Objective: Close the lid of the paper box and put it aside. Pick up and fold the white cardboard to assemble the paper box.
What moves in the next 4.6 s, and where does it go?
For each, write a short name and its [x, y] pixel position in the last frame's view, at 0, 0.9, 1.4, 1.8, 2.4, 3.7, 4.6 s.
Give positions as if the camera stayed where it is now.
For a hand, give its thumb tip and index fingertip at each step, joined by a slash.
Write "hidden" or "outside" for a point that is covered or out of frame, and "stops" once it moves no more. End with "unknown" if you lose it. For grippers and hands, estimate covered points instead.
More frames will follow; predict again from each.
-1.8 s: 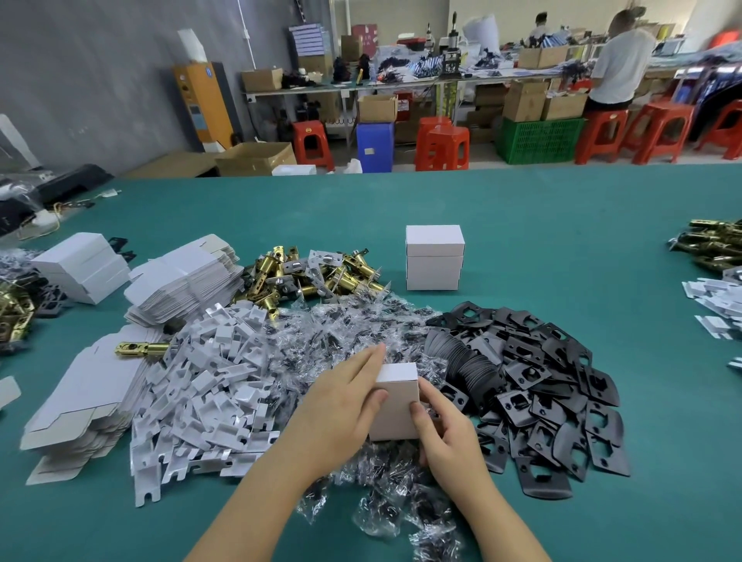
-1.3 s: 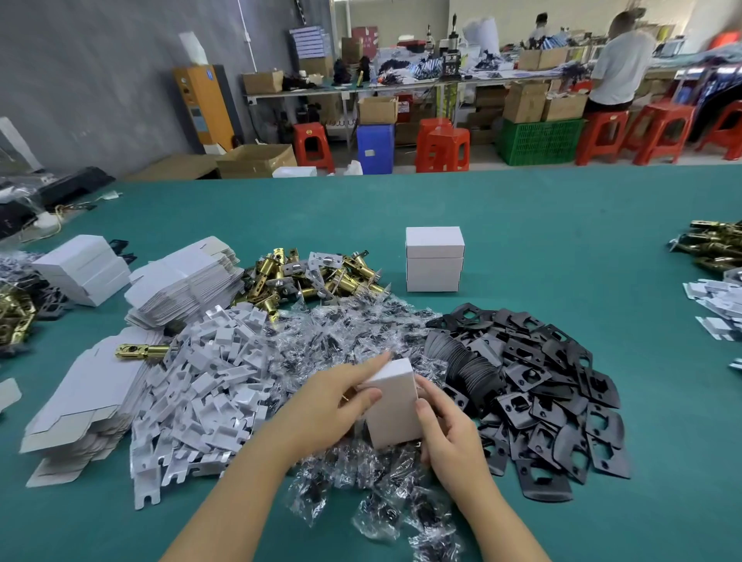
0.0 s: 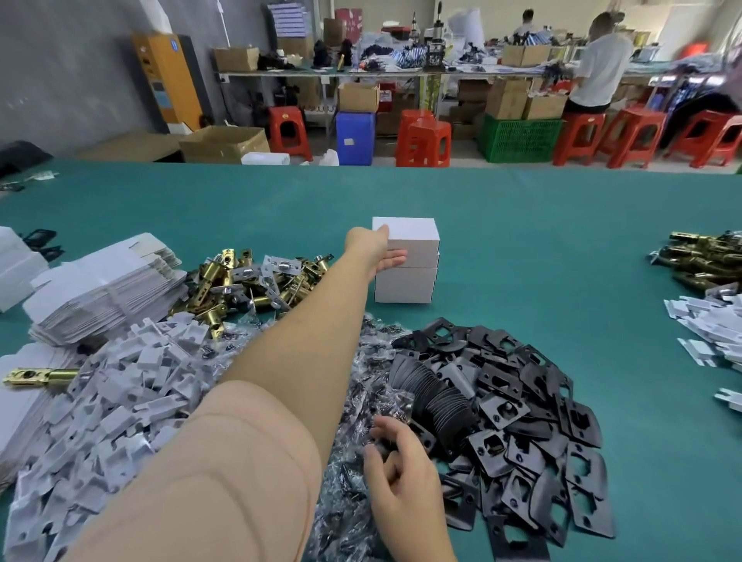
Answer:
white folding cardboard box: [21, 388] [21, 388] [21, 388] [21, 388] [8, 401] [317, 425] [357, 462]
left hand: [385, 230]/[376, 237] [346, 301]/[340, 320] [236, 411]/[241, 407] [169, 389]/[177, 401] outside [263, 469]/[249, 423] [319, 442]/[282, 376]
right hand: [365, 448]/[368, 419] [369, 447]/[366, 430] [373, 449]/[366, 439] [376, 449]/[368, 442] [375, 452]/[365, 451] [384, 432]/[365, 431] [375, 438]/[337, 431]

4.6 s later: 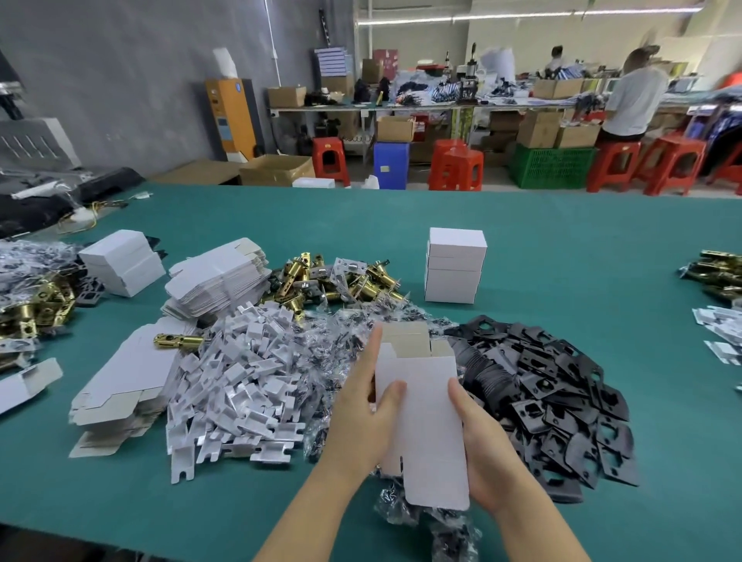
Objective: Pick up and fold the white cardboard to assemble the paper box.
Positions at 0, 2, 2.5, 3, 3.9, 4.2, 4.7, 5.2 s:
white folding cardboard box: [420, 415] [436, 407] [426, 408] [421, 405] [439, 438] [439, 444] [440, 435] [437, 412]
left hand: [404, 378]/[382, 325] [431, 362]/[396, 315] [407, 364]/[419, 369] [399, 360]/[411, 366] [424, 399]/[421, 393] [426, 400]/[420, 384] [425, 390]/[421, 365] [420, 366]/[419, 356]
right hand: [445, 379]/[413, 377] [437, 371]/[420, 378] [438, 389]/[418, 372] [423, 394]/[418, 367] [453, 405]/[455, 368] [454, 410]/[448, 388] [457, 402]/[453, 375] [461, 397]/[462, 369]

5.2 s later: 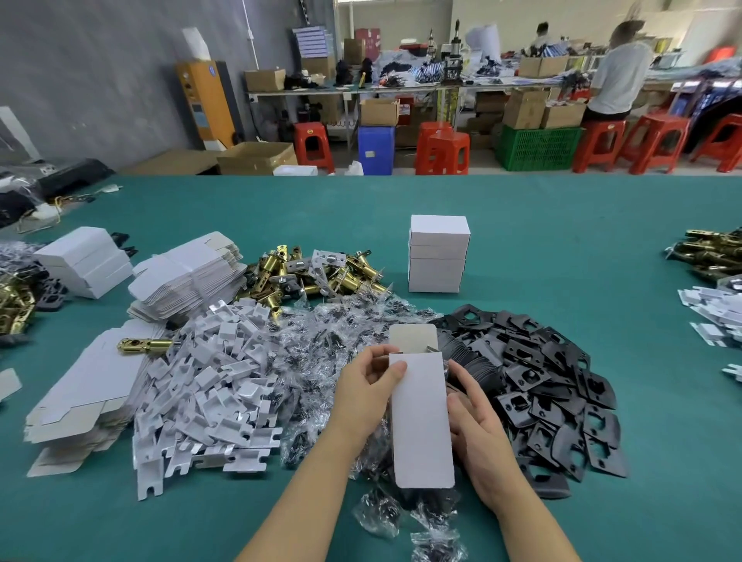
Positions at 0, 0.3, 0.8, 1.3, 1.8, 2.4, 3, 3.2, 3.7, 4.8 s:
white folding cardboard box: [419, 410] [423, 405] [419, 410] [419, 410] [420, 409] [433, 399] [441, 412] [441, 410] [449, 405] [450, 410]
left hand: [401, 363]/[399, 352] [396, 358]/[390, 349] [402, 339]/[403, 323] [398, 336]/[416, 333] [382, 350]/[403, 353] [394, 341]/[410, 351] [412, 355]/[415, 353] [409, 348]/[419, 345] [427, 326]/[430, 343] [428, 338]/[443, 352]
right hand: [444, 395]/[444, 364] [437, 396]/[438, 369] [433, 412]/[425, 379] [434, 411]/[425, 379] [441, 409]/[429, 380] [436, 351]/[424, 329] [440, 362]/[427, 342] [440, 358]/[431, 342] [440, 357]/[431, 339] [440, 355]/[431, 334]

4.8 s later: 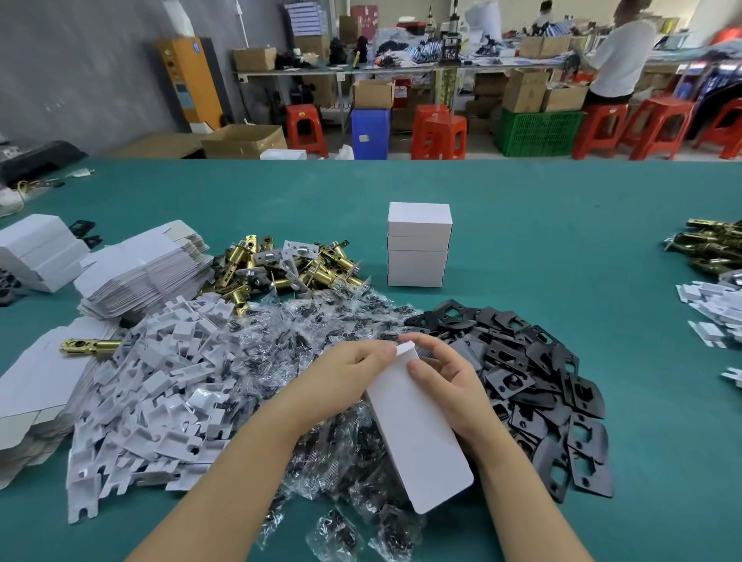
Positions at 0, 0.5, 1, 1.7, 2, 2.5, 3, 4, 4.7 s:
white folding cardboard box: [416, 425] [419, 431] [400, 409] [397, 415] [396, 416] [402, 416] [399, 419] [403, 419] [415, 409]
left hand: [394, 344]/[412, 359] [398, 353]/[413, 357] [379, 321]/[398, 322] [373, 329]/[391, 327] [373, 331]/[390, 328] [372, 331]/[392, 320] [377, 332]/[392, 326] [385, 341]/[401, 323] [388, 353]/[400, 319]
right hand: [408, 363]/[399, 339] [407, 361]/[397, 346] [391, 369]/[373, 372] [389, 381]/[370, 374] [388, 380]/[368, 375] [396, 372]/[373, 379] [390, 378]/[371, 383] [392, 372]/[372, 380] [412, 357]/[385, 374]

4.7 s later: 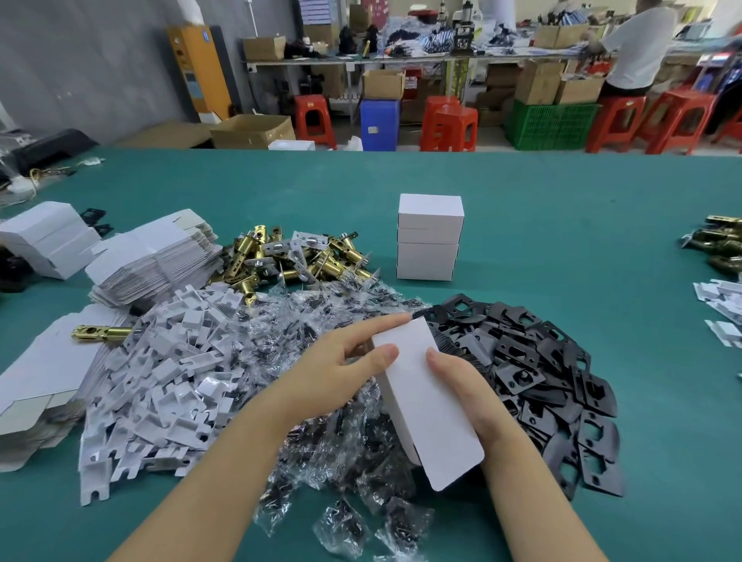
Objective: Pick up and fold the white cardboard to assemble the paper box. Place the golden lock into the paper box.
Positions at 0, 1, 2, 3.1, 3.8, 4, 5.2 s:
white folding cardboard box: [424, 402] [406, 334] [404, 330] [408, 328] [407, 330] [405, 331] [398, 337]
golden lock latch: hidden hidden hidden [275, 243] [328, 302] [325, 316] [380, 267]
left hand: [399, 345]/[411, 311] [386, 366]/[395, 351] [318, 268]/[331, 245] [278, 261]/[297, 243] [340, 304]/[337, 309] [334, 314]/[323, 312] [356, 257]/[359, 242]
right hand: [423, 350]/[394, 367] [400, 355]/[398, 332] [402, 350]/[401, 329] [408, 349]/[406, 331] [407, 350]/[405, 333] [405, 351]/[404, 334] [395, 357]/[391, 336]

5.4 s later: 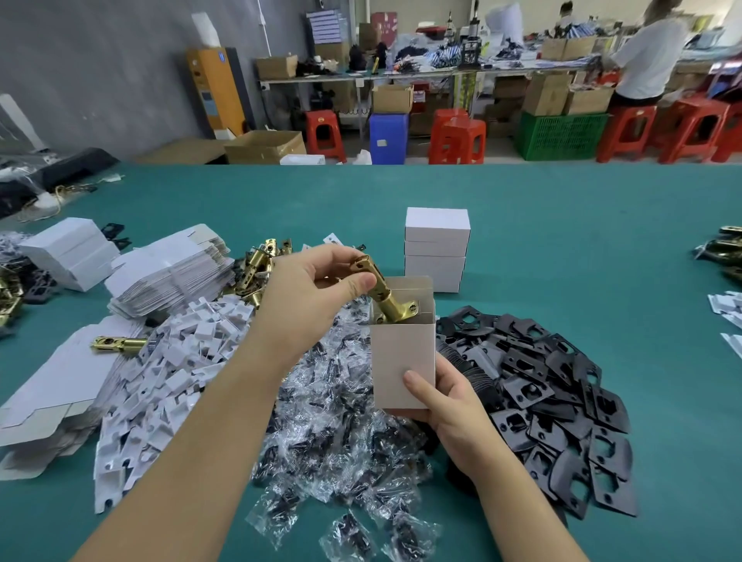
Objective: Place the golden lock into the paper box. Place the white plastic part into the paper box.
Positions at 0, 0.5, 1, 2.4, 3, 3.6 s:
white folding cardboard box: [402, 350] [399, 354] [396, 357] [378, 361] [387, 353] [395, 351]
golden lock latch: [384, 291] [392, 318] hidden [363, 358] [371, 344] hidden
white plastic part: hidden hidden hidden [232, 311] [255, 309] [345, 278]
left hand: [369, 283]/[371, 265] [400, 321]/[404, 313] [374, 317]/[399, 315] [243, 324]/[239, 323] [249, 310]/[258, 319] [338, 277]/[345, 265]
right hand: [401, 371]/[397, 346] [398, 374]/[393, 345] [395, 382]/[392, 356] [385, 396]/[385, 361] [393, 389]/[392, 356] [399, 383]/[398, 352]

